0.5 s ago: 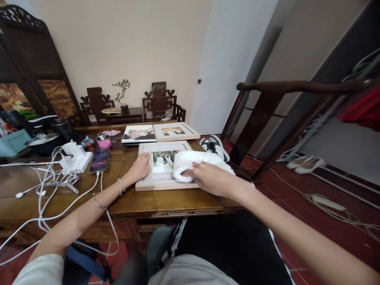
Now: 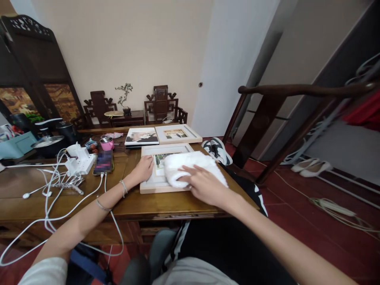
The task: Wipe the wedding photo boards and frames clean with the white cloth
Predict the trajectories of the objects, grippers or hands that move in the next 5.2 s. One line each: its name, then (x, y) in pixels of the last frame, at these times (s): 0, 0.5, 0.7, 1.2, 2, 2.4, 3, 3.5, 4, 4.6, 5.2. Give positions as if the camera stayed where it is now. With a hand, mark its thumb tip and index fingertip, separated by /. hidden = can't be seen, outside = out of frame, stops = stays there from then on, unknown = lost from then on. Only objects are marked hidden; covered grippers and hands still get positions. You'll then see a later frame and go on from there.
white folded cloth: (191, 169) (185, 143) (170, 146) (197, 152) (199, 163) (194, 149) (207, 170) (199, 152) (201, 157) (207, 172) (163, 147)
left hand: (153, 162)/(156, 160) (154, 162)/(157, 161) (155, 162)/(158, 161) (152, 162)/(157, 159) (149, 166)/(155, 160) stops
right hand: (196, 186)/(177, 180) (190, 155)/(175, 148) (173, 154)/(160, 150) (202, 162)/(186, 159) (218, 175)/(193, 170) (202, 161)/(185, 153) (221, 187)/(194, 177) (204, 163)/(185, 158) (212, 169)/(190, 166) (226, 182)/(198, 183) (166, 156)/(153, 155)

